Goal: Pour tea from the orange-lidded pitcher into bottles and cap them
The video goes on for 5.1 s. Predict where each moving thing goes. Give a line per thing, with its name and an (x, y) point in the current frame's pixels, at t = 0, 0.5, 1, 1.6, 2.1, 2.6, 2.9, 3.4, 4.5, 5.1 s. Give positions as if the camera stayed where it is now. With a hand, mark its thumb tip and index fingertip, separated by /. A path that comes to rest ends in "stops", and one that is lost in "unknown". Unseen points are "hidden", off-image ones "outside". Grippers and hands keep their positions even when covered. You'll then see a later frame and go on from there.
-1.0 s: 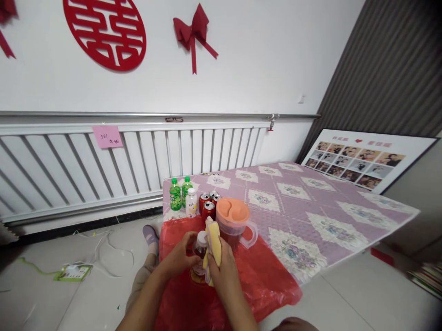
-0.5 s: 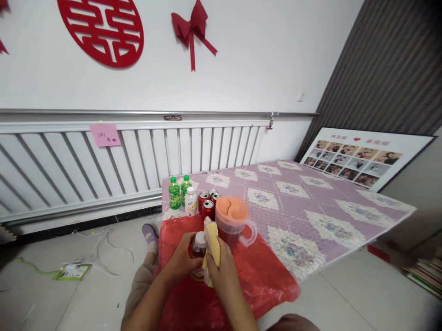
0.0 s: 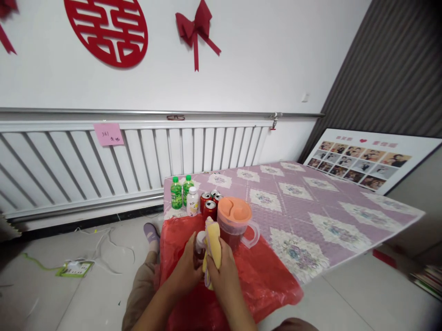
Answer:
yellow cloth: (213, 246) (214, 249) (211, 249) (225, 256) (203, 255) (228, 251) (188, 238) (212, 254) (211, 255) (208, 256)
right hand: (211, 255)/(216, 237) (213, 257)/(215, 241) (215, 266)/(211, 247) (228, 268)/(228, 247) (218, 279)/(201, 257) (237, 265)/(232, 245) (207, 249)/(191, 236) (214, 259)/(213, 239) (210, 261)/(214, 242) (208, 263)/(213, 244)

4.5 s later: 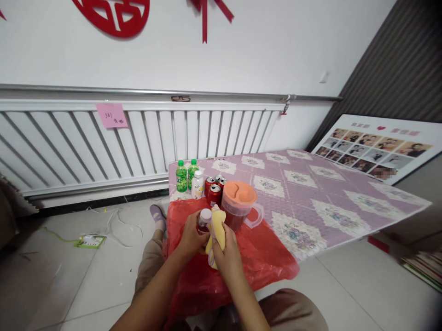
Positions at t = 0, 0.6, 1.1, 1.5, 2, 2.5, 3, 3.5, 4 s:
clear plastic bottle with white label: (204, 225) (201, 224) (204, 229) (201, 224) (201, 222) (203, 226) (204, 225) (199, 220) (228, 243)
yellow cloth: (218, 232) (215, 232) (218, 230) (213, 235) (212, 234) (248, 243) (244, 245) (248, 246) (262, 257)
left hand: (210, 232)/(203, 212) (207, 231)/(196, 215) (199, 236)/(202, 212) (203, 234)/(200, 215) (206, 233)/(198, 210) (203, 234)/(199, 212) (204, 236)/(199, 212) (199, 223)/(193, 206) (227, 256)/(226, 227)
right hand: (216, 238)/(220, 222) (214, 239)/(219, 224) (216, 236)/(220, 221) (212, 247)/(214, 228) (221, 253)/(209, 237) (257, 261)/(250, 241) (242, 262)/(244, 244) (242, 257)/(242, 243) (221, 262)/(226, 231)

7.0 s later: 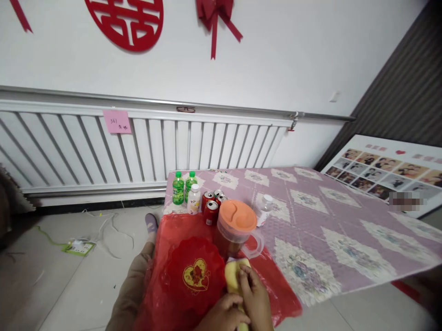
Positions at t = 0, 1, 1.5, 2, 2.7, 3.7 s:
yellow cloth: (236, 280) (244, 283) (246, 294) (240, 292) (246, 298) (246, 298)
clear plastic bottle with white and yellow label: (194, 200) (196, 196) (193, 201) (193, 254) stops
white bottle cap: (195, 188) (195, 187) (192, 188) (195, 240) (195, 245) (196, 245)
left hand: outside/(251, 320) (199, 199)/(191, 188) (197, 205)/(187, 186) (196, 264)/(189, 237) (200, 266)/(192, 242) (200, 266)/(192, 241)
right hand: (241, 270)/(237, 267) (234, 270)/(230, 269) (234, 270)/(230, 269) (232, 271)/(230, 267) (191, 246)/(202, 229) (191, 246)/(203, 229)

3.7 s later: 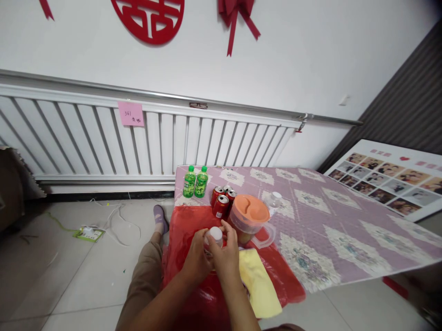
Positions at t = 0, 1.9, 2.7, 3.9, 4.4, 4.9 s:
white bottle cap: (215, 234) (223, 233) (232, 251) (180, 228) (190, 220) (189, 222)
left hand: (217, 253)/(208, 231) (216, 255)/(208, 231) (214, 254)/(207, 229) (180, 234)/(180, 223) (188, 225)/(192, 217) (204, 252)/(198, 222)
right hand: (211, 235)/(220, 220) (219, 233)/(226, 223) (229, 250)/(230, 248) (194, 268)/(195, 267) (189, 284)/(187, 284) (278, 255)/(276, 252)

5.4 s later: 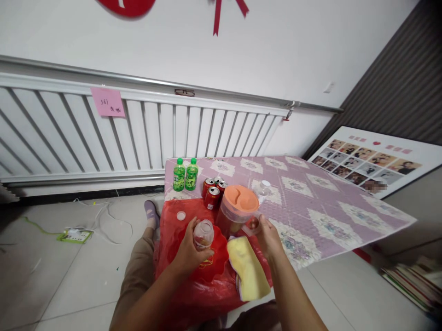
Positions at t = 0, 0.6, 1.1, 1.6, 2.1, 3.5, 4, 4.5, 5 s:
orange-lidded pitcher: (237, 211) (235, 206) (237, 214) (240, 224) (244, 236) hidden (240, 235) stops
right hand: (260, 214)/(254, 223) (257, 198)/(259, 214) unknown

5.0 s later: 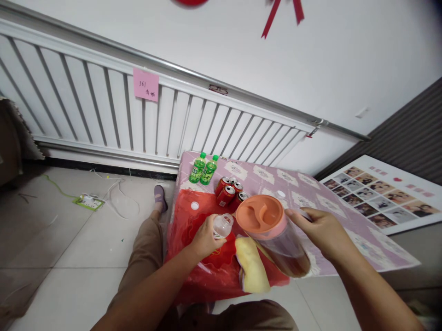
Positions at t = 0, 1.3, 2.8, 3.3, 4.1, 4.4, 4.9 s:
right hand: (284, 209)/(308, 227) (284, 209)/(304, 226) (284, 205)/(302, 223) (282, 205)/(302, 223) (283, 206)/(300, 223) (283, 206)/(299, 222) (283, 205)/(297, 221)

